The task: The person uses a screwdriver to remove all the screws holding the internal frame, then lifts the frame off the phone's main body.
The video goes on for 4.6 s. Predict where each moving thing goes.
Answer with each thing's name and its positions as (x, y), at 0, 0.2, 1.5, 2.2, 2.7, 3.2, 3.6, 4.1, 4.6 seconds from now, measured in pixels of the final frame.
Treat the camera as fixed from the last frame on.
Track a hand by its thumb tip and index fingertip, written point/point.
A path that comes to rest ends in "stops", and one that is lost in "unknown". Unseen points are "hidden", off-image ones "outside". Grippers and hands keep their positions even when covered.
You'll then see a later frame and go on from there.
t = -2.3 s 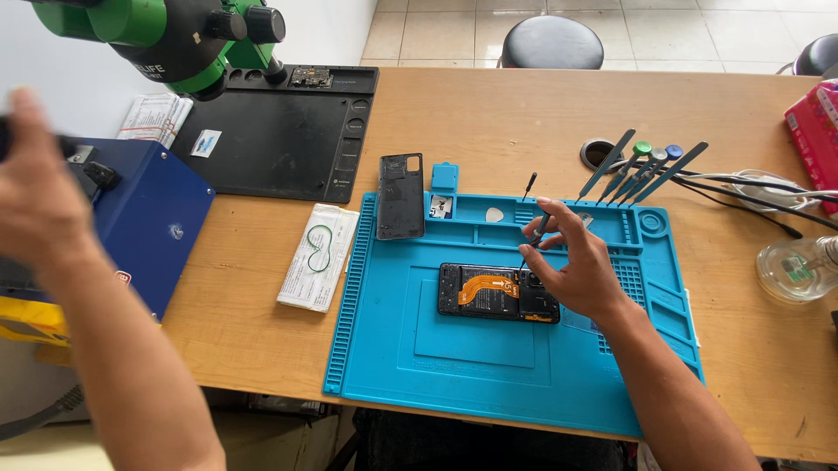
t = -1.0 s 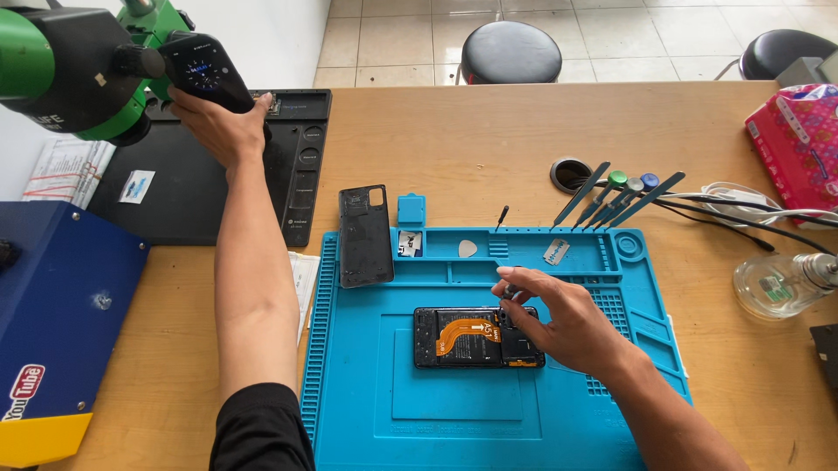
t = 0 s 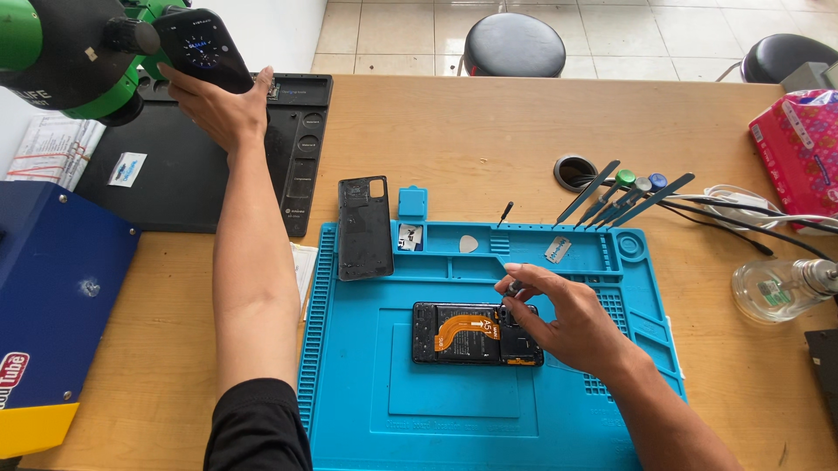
black smartphone with lit screen: (204, 51) (204, 52) (258, 164) stops
left hand: (266, 65)/(158, 68) (268, 56)/(150, 74) (493, 333)/(493, 299) (494, 332)/(492, 299) (494, 332)/(493, 299) (493, 333)/(492, 299) (485, 309)/(494, 295) stops
right hand: (510, 314)/(507, 269) (510, 311)/(510, 264) (520, 302)/(528, 250) stops

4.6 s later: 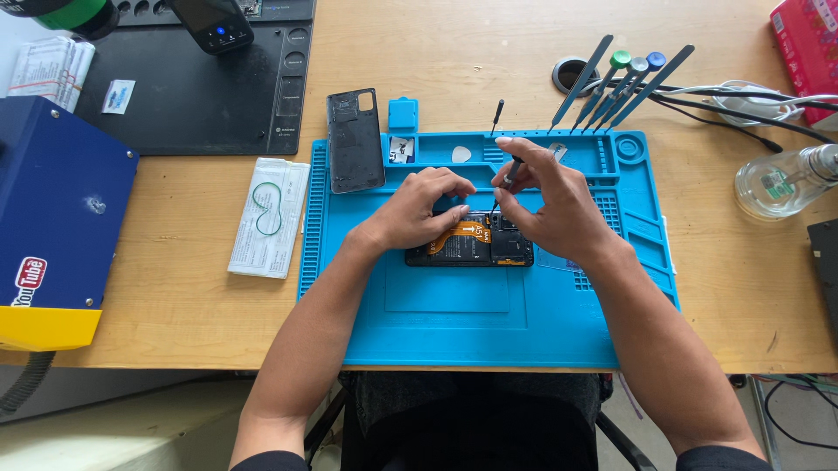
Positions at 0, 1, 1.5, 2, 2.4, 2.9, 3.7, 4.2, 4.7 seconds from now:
precision screwdriver with black cap: (507, 179) (504, 178) (507, 175) (515, 172) (534, 164) (513, 179) (506, 190) stops
left hand: (467, 208)/(476, 196) (470, 211)/(475, 198) (471, 211)/(480, 202) (480, 215)/(482, 212) (477, 199)/(469, 209) (465, 191)/(461, 196) (466, 197)/(470, 198) (465, 187)/(475, 189) (470, 212)/(464, 201)
right hand: (499, 194)/(502, 138) (497, 200)/(496, 142) (498, 198)/(502, 134) (499, 194)/(521, 125) (514, 181)/(553, 109) (501, 205)/(506, 144) (499, 215)/(497, 160) (493, 217)/(483, 167) (499, 218)/(486, 159)

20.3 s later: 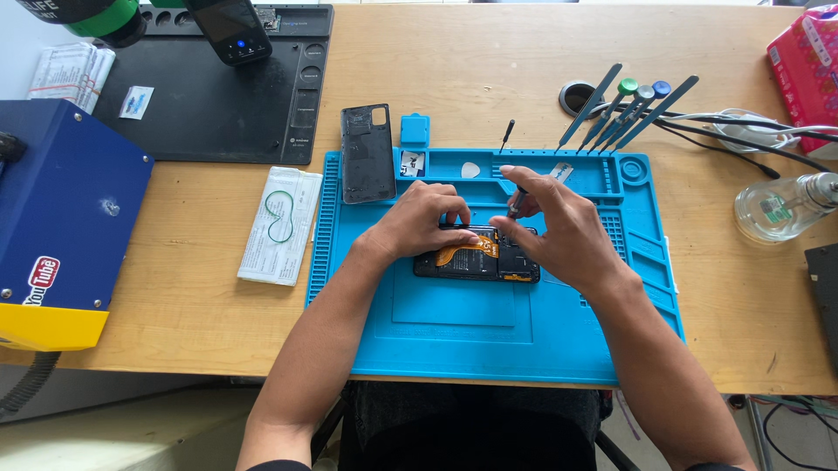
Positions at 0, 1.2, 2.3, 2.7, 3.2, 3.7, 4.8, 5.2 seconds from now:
precision screwdriver with black cap: (516, 204) (521, 200) (524, 202) (527, 199) (536, 194) (564, 188) (560, 190) (563, 196)
left hand: (476, 237)/(469, 224) (475, 237)/(471, 225) (486, 247)/(486, 230) (485, 247)/(485, 231) (488, 234)/(487, 228) (468, 208)/(472, 208) (479, 235)/(477, 217) (476, 286)/(475, 229)
right hand: (503, 225)/(507, 167) (510, 227)/(514, 165) (511, 223)/(522, 163) (511, 221)/(528, 157) (514, 210)/(551, 147) (545, 201)/(568, 139) (545, 208)/(559, 153) (545, 216)/(556, 161)

